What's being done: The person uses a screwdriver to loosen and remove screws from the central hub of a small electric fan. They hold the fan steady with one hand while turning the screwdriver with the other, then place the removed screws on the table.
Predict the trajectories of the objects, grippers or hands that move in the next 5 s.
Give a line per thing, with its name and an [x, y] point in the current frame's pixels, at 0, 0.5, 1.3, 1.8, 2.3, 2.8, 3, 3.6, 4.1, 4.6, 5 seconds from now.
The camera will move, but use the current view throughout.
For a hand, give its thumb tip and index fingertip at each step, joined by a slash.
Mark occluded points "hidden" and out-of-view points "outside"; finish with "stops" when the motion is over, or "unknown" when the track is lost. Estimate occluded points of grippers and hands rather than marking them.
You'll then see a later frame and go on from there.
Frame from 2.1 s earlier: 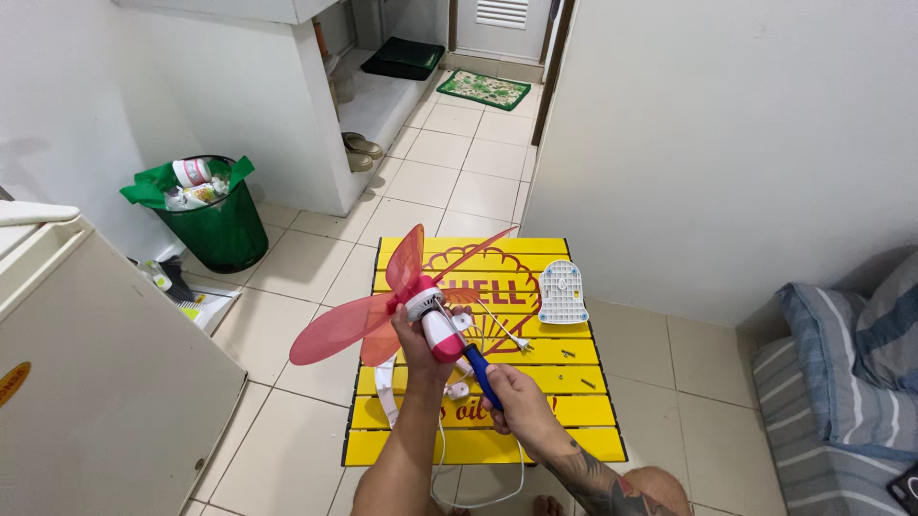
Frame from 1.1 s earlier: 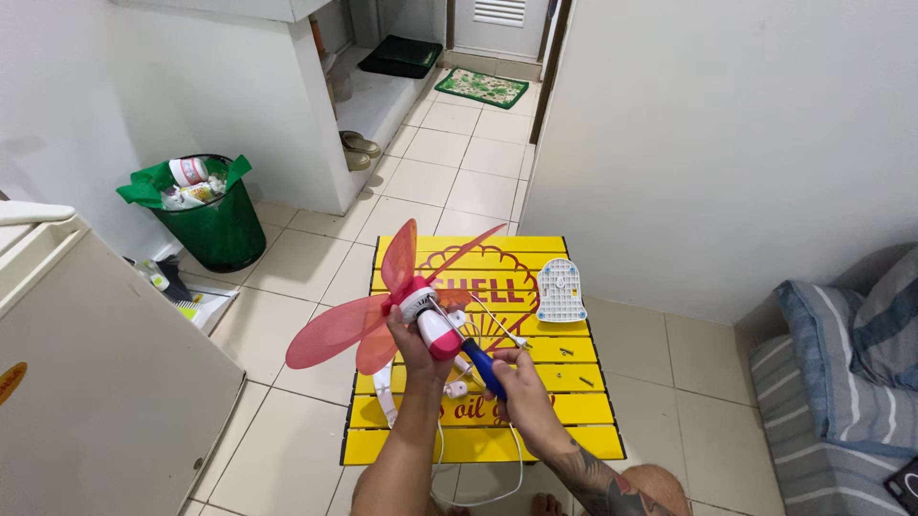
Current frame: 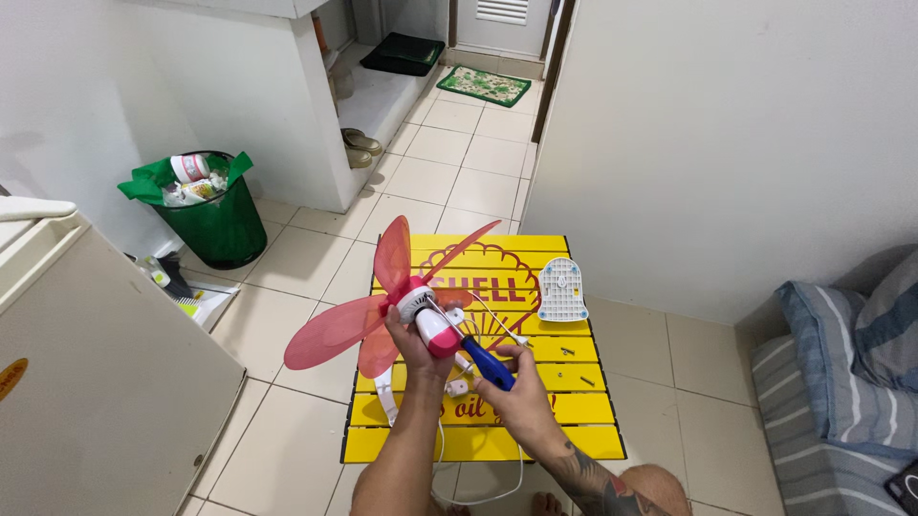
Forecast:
blue-handled screwdriver: [472, 347] [472, 348] [469, 349] [469, 348] [475, 352] [478, 352] [478, 352] [480, 352] [495, 343] [540, 323] [548, 330]
right hand: [475, 375]/[495, 349] [478, 376]/[495, 350] [477, 383]/[492, 357] [474, 381]/[483, 356] [484, 375]/[487, 360] [486, 376]/[491, 360] [488, 376]/[491, 362] [488, 376]/[491, 361] [504, 365]/[508, 353] [547, 341]/[549, 334] [561, 352]/[561, 342]

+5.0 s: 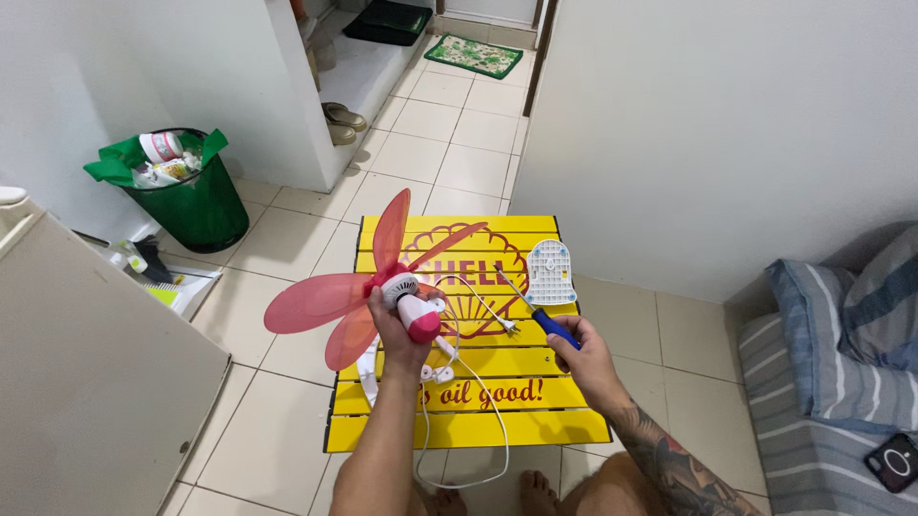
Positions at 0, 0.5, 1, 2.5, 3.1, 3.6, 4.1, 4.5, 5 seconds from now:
blue-handled screwdriver: [539, 315] [515, 335] [486, 342] [472, 333] [469, 323] stops
right hand: [552, 337]/[552, 327] [530, 357]/[528, 346] [500, 365]/[499, 352] [484, 353]/[485, 343] [486, 352]/[503, 328] [490, 345]/[506, 330] [492, 346]/[499, 340] stops

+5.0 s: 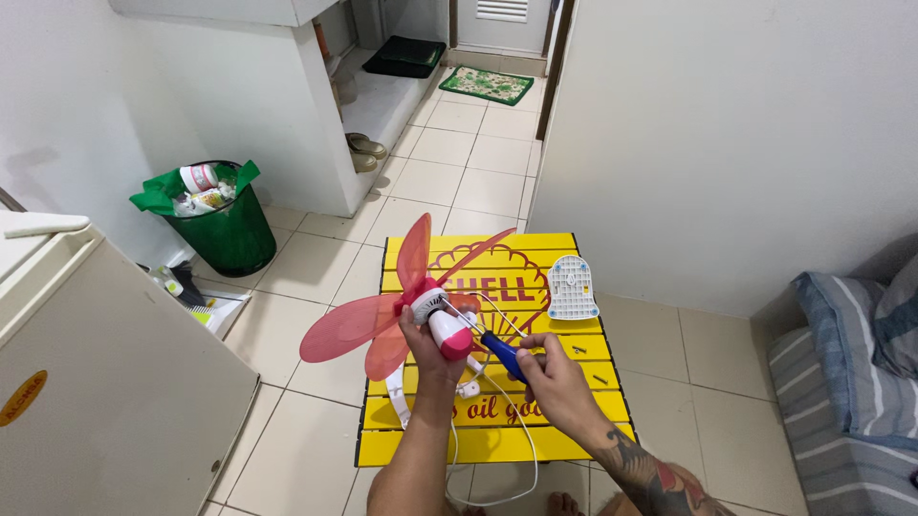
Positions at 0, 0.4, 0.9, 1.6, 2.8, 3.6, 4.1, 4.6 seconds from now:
right hand: [518, 355]/[523, 352] [519, 356]/[524, 352] [519, 361]/[528, 350] [518, 358]/[531, 344] [503, 368]/[512, 346] stops

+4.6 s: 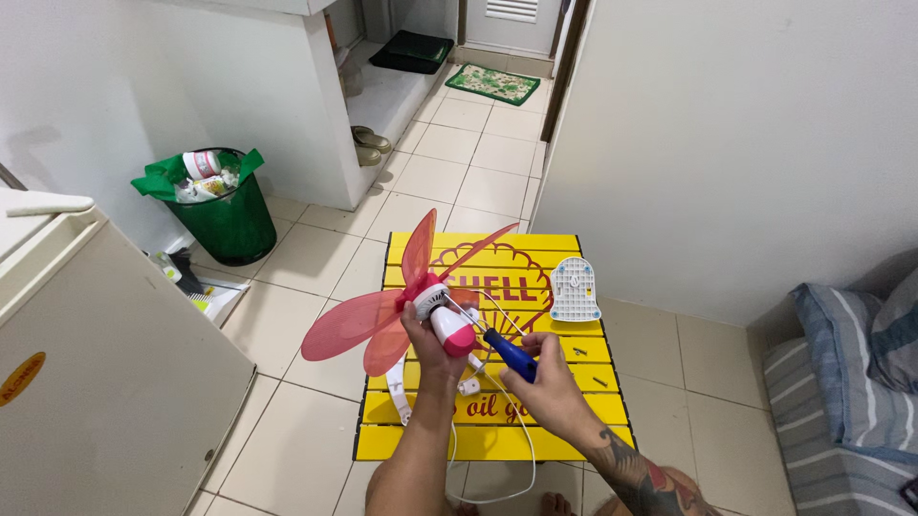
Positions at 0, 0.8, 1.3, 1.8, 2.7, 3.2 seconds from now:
right hand: [502, 365]/[524, 340] [520, 354]/[525, 350] [512, 356]/[516, 353] [503, 363]/[523, 340] stops

